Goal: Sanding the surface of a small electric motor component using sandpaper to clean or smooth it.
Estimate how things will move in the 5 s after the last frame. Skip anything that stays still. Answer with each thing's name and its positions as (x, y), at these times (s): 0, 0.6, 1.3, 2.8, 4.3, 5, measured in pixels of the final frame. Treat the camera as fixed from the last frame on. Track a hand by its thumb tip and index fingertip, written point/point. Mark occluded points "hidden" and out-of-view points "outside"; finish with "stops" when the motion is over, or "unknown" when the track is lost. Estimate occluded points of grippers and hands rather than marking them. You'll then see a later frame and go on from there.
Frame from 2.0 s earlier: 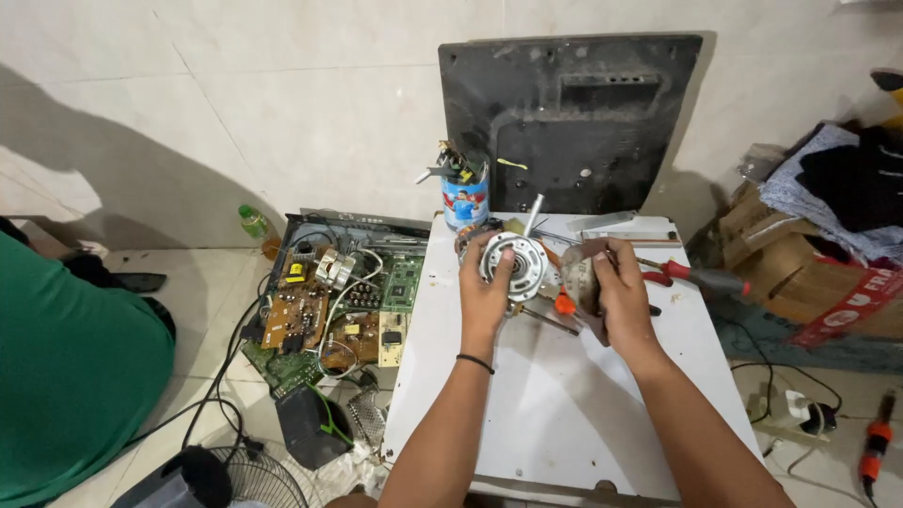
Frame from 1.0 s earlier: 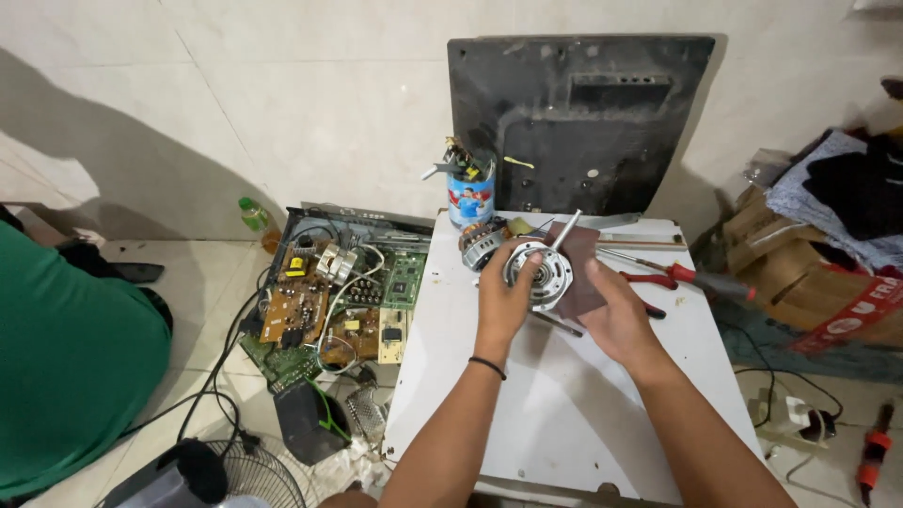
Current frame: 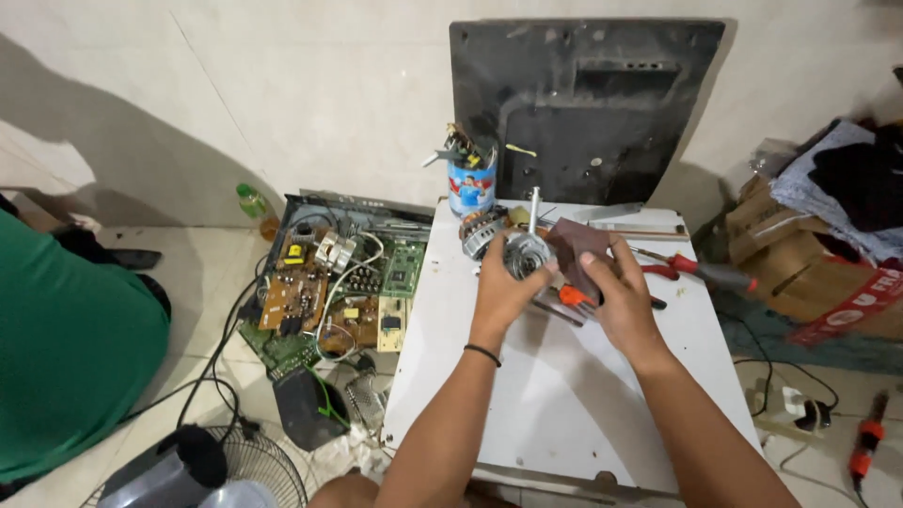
round silver motor end cover: (528, 258) (515, 268) (528, 279) (500, 272) (508, 259) (514, 261)
brown sandpaper piece: (578, 253) (577, 250) (552, 262) (520, 276) (513, 271) (524, 264)
left hand: (560, 269)/(525, 240) (515, 252)/(518, 229) (514, 238)/(526, 249) (468, 236)/(479, 236) (484, 235)/(504, 221) (493, 245)/(514, 230)
right hand: (587, 255)/(588, 234) (578, 270)/(578, 264) (551, 289)/(571, 314) (526, 311)/(527, 302) (518, 309)/(520, 305) (526, 296)/(527, 298)

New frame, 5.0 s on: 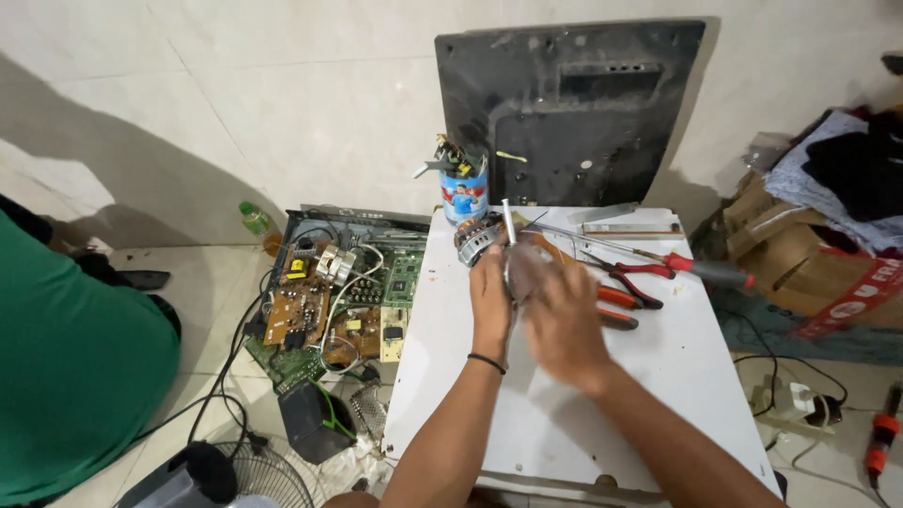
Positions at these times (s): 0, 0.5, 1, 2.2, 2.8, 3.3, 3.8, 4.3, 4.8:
round silver motor end cover: (516, 268) (511, 266) (507, 260) (339, 278) (502, 261) (518, 271) (505, 276) (517, 286) (506, 279)
brown sandpaper piece: (526, 271) (514, 282) (510, 280) (348, 287) (517, 266) (535, 278) (518, 280) (539, 247) (542, 264)
left hand: (495, 253)/(516, 237) (484, 248)/(510, 238) (480, 246)/(502, 228) (329, 302)/(333, 270) (490, 253)/(496, 228) (508, 263)/(514, 238) (500, 263)/(507, 236) (495, 267)/(511, 243) (485, 262)/(493, 235)
right hand: (530, 303)/(531, 304) (515, 317)/(515, 313) (495, 312)/(502, 299) (353, 357)/(339, 288) (494, 299)/(500, 262) (517, 326)/(518, 287) (467, 333)/(491, 255) (533, 274)/(530, 262) (574, 274)/(562, 267)

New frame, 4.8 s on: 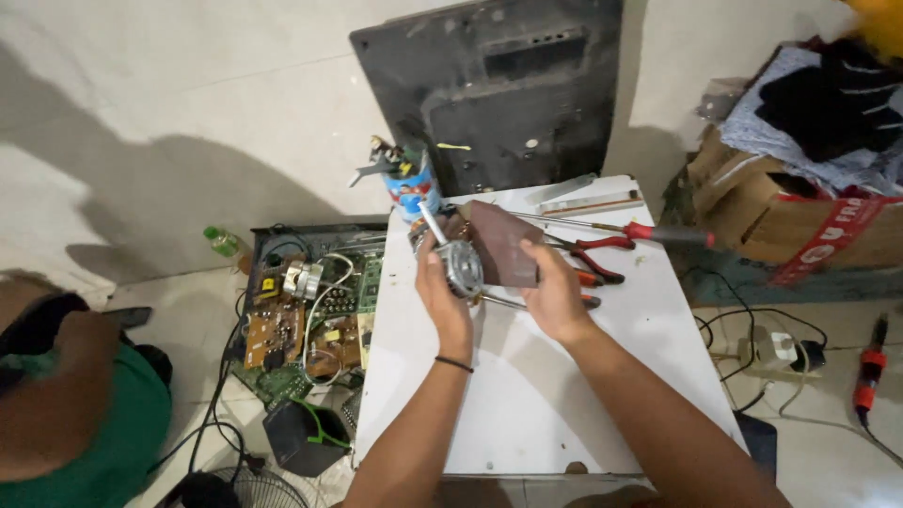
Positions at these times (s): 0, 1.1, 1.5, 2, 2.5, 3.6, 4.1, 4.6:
round silver motor end cover: (460, 267) (490, 263) (483, 265) (455, 270) (414, 269) hidden (444, 264) (454, 263)
brown sandpaper piece: (502, 244) (493, 257) (504, 249) (476, 257) (441, 263) (446, 237) (462, 247) (485, 263)
orange-handled pliers: (586, 286) (586, 286) (586, 286) (586, 286) (549, 284) (306, 292) hidden hidden
left hand: (435, 254)/(441, 225) (477, 261)/(483, 235) (473, 266)/(476, 231) (478, 257)/(446, 233) (426, 250)/(394, 237) (311, 246)/(356, 232) (470, 258)/(430, 225) (469, 256)/(449, 224)
right hand: (535, 249)/(524, 244) (480, 305)/(486, 236) (495, 291)/(485, 254) (490, 301)/(467, 282) (559, 311)/(562, 269) (359, 312)/(348, 272) (481, 263)/(479, 243) (478, 284)/(474, 258)

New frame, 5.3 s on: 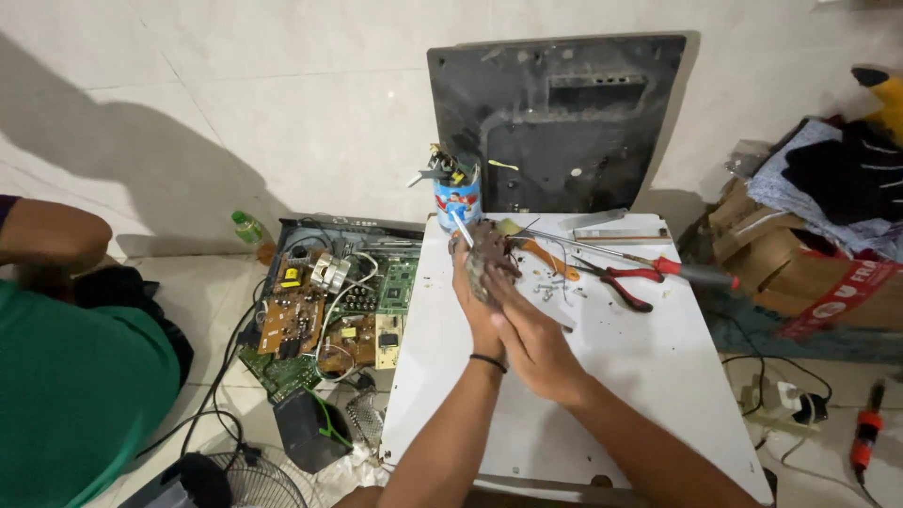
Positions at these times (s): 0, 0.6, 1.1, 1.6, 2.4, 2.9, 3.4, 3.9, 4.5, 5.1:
round silver motor end cover: (480, 271) (504, 278) (500, 282) (509, 281) (507, 284) (506, 280) (506, 279) (506, 276) (483, 271) (487, 274)
brown sandpaper piece: (490, 255) (517, 244) (515, 248) (523, 245) (564, 262) (522, 260) (522, 261) (523, 266) (494, 264) (498, 263)
left hand: (495, 269)/(482, 243) (486, 260)/(491, 238) (476, 259)/(485, 238) (492, 260)/(504, 240) (476, 259)/(499, 237) (483, 258)/(505, 234) (487, 262)/(505, 239) (488, 261)/(505, 238) (467, 256)/(478, 226) (464, 258)/(481, 234)
right hand: (505, 310)/(498, 295) (514, 293)/(509, 292) (512, 299)/(506, 289) (518, 288)/(508, 279) (563, 264)/(561, 259) (515, 295)/(513, 285) (515, 292)/(510, 275) (519, 291)/(513, 275) (503, 308)/(494, 290) (504, 306)/(500, 289)

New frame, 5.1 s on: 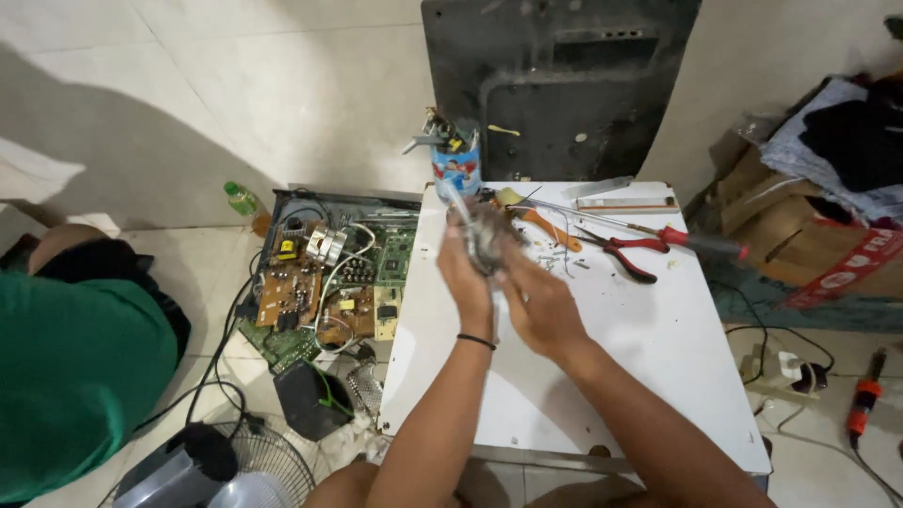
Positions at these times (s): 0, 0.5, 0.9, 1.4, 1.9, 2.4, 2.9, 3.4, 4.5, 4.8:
round silver motor end cover: (481, 244) (487, 242) (481, 251) (473, 252) (465, 264) (477, 253) (480, 250) (481, 249) (541, 248) (583, 239)
brown sandpaper piece: (492, 233) (490, 244) (504, 237) (504, 243) (496, 244) (509, 228) (506, 225) (502, 237) (568, 247) (615, 233)
left hand: (457, 227)/(475, 202) (479, 237)/(475, 218) (466, 224)/(495, 214) (461, 224)/(487, 207) (476, 235)/(500, 235) (472, 233)/(487, 224) (469, 227)/(483, 216) (454, 222)/(476, 209) (508, 222)/(509, 203) (484, 226)/(477, 211)
right hand: (498, 277)/(495, 260) (496, 286)/(490, 264) (506, 276)/(500, 252) (508, 279)/(502, 263) (503, 282)/(500, 263) (502, 276)/(497, 250) (512, 272)/(506, 253) (515, 276)/(510, 259) (550, 236)/(555, 233) (590, 221)/(605, 239)

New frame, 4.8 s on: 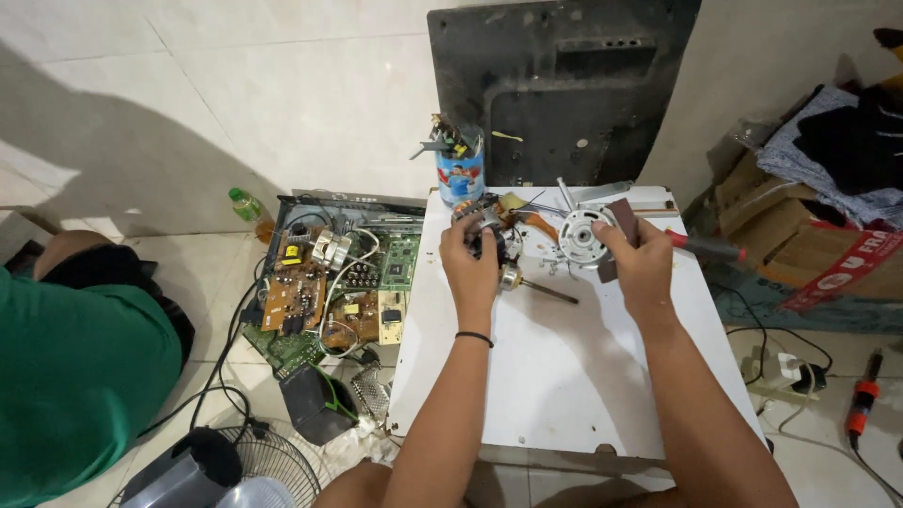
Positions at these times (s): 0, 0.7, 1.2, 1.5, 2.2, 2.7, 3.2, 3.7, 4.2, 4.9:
round silver motor end cover: (584, 236) (579, 274) (583, 281) (583, 281) (583, 281) (583, 281) (583, 281) hidden hidden hidden
brown sandpaper piece: (617, 236) (612, 260) (637, 229) (562, 270) (548, 264) (626, 209) (564, 223) (559, 242) (557, 241) (565, 232)
motor rotor with steel shaft: (528, 284) (528, 284) (528, 284) (528, 284) (523, 268) (522, 225) (534, 257) (528, 260) stops
left hand: (488, 229)/(481, 215) (470, 251)/(449, 234) (463, 255)/(452, 236) (460, 254)/(450, 240) (491, 227)/(487, 225) (522, 232)/(524, 237) (527, 249)/(542, 256) (521, 243)/(536, 262) (519, 251)/(532, 267) (521, 255)/(536, 272)
right hand: (592, 224)/(607, 241) (582, 262)/(602, 266) (618, 237)/(644, 249) (548, 296)/(560, 271) (545, 283)/(548, 258) (595, 228)/(606, 213) (561, 239)/(570, 226) (550, 248)/(564, 230) stops

